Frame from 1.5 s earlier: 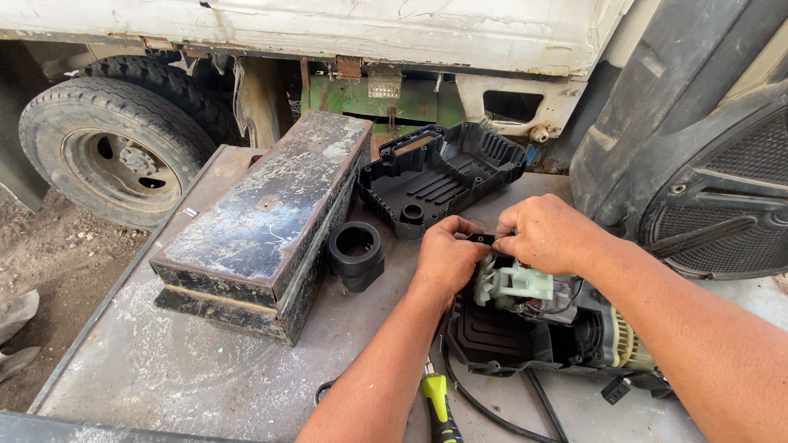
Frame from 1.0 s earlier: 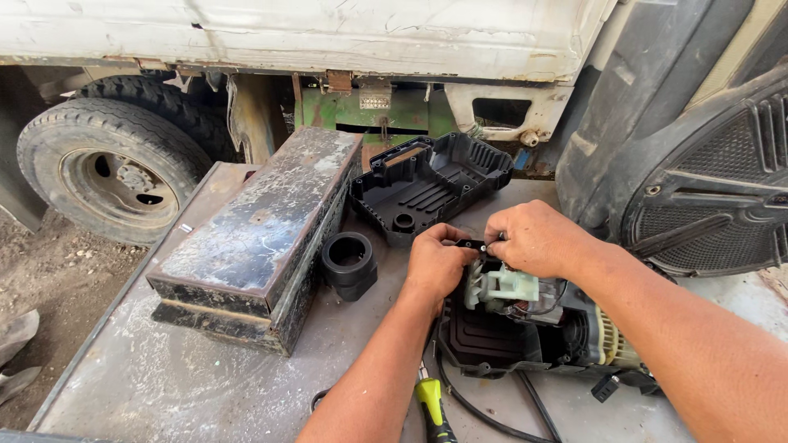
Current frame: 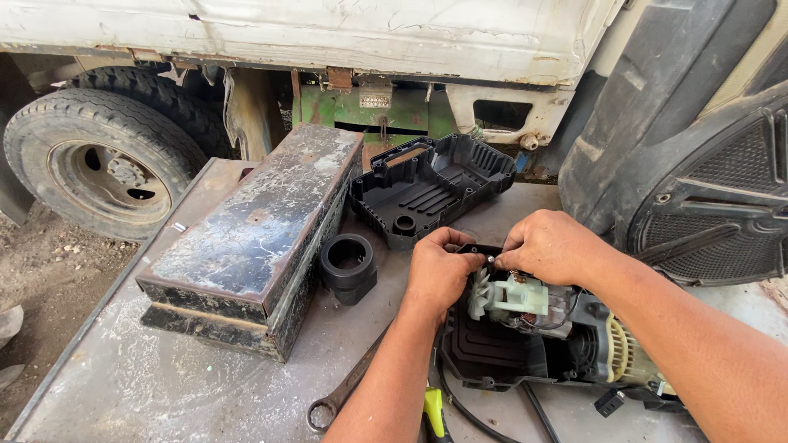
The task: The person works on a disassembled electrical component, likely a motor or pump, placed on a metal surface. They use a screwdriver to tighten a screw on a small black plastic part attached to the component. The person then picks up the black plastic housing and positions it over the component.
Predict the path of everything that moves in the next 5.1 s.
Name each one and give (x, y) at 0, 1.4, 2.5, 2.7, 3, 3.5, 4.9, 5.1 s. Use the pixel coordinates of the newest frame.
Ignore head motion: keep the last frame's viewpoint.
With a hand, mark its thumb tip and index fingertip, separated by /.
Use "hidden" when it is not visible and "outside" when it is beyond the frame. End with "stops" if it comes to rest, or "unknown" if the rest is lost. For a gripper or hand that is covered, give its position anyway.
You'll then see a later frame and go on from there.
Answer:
right hand: (499, 266)/(510, 260) (493, 258)/(486, 246) (497, 261)/(490, 250) (498, 260)/(493, 251) (499, 262)/(490, 252) (499, 261)/(490, 251) (497, 263)/(493, 254) (497, 262)/(482, 252)

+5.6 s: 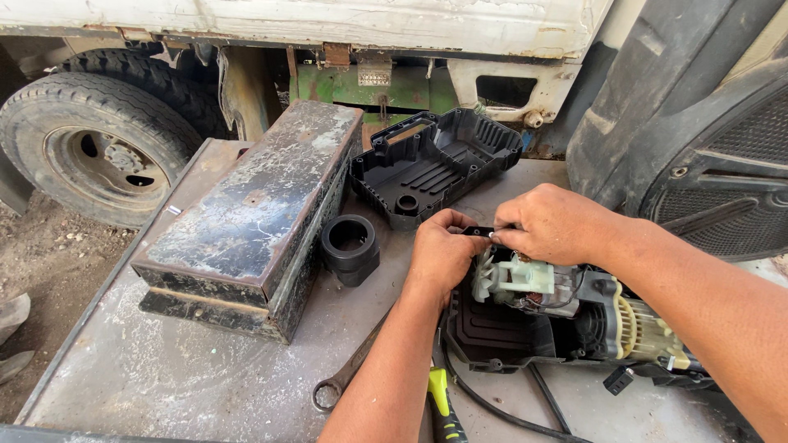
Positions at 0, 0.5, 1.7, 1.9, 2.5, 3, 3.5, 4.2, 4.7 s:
right hand: (498, 240)/(505, 236) (499, 240)/(494, 230) (502, 240)/(493, 231) (498, 245)/(497, 232) (497, 237)/(505, 230) (525, 222)/(511, 218) (496, 221)/(508, 234) (498, 233)/(503, 230) (498, 245)/(505, 241)

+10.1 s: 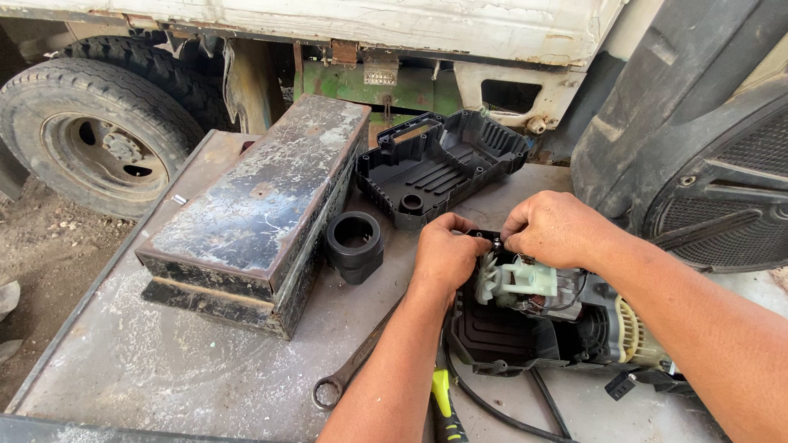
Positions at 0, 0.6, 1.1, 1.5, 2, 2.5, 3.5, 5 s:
left hand: (488, 245)/(478, 232) (481, 242)/(477, 230) (481, 247)/(479, 235) (482, 244)/(478, 234) (482, 243)/(474, 233) (478, 243)/(475, 231) (471, 246)/(484, 236) (477, 245)/(473, 227)
right hand: (511, 247)/(508, 240) (501, 250)/(509, 247) (498, 248)/(508, 252) (497, 245)/(507, 252) (493, 247)/(503, 256) (489, 246)/(498, 234) (495, 250)/(494, 240) (494, 251)/(496, 245)

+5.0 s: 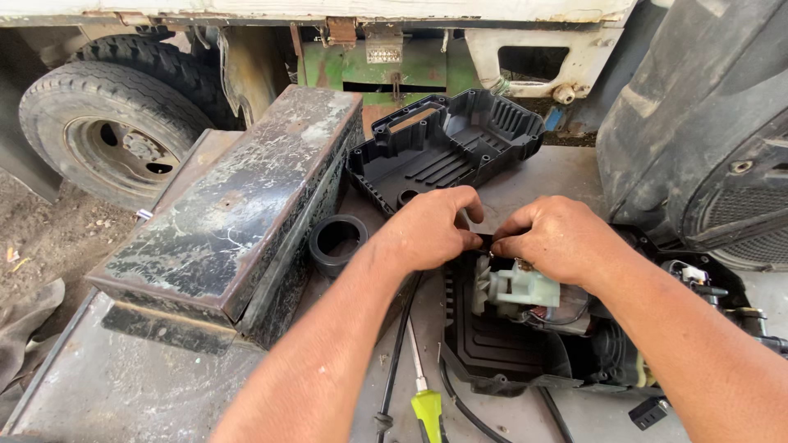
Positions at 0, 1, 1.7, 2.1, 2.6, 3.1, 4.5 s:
small black plastic part: hidden hidden (509, 227) (508, 231) (519, 221) (526, 221) (535, 227)
left hand: (475, 244)/(471, 223) (472, 253)/(484, 247) (468, 253)/(481, 245) (474, 253)/(481, 251) (475, 252)/(488, 251) (471, 250)/(489, 248) (467, 264)/(493, 258)
right hand: (495, 251)/(499, 243) (498, 252)/(502, 251) (498, 245)/(507, 216) (498, 265)/(495, 233) (492, 252)/(500, 222) (502, 242)/(503, 212) (526, 240)/(516, 227)

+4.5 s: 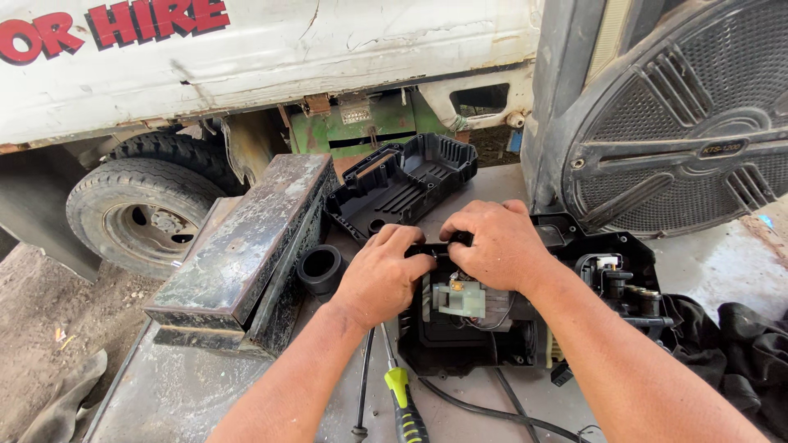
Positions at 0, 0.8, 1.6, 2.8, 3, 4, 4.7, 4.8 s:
left hand: (413, 275)/(432, 267) (425, 269)/(428, 258) stops
right hand: (454, 250)/(448, 241) (454, 255)/(447, 238) (452, 259)/(448, 242) (456, 258)/(448, 243) (458, 257)/(450, 243) (457, 258)/(448, 242) (446, 264)/(444, 246) (444, 263)/(443, 246)

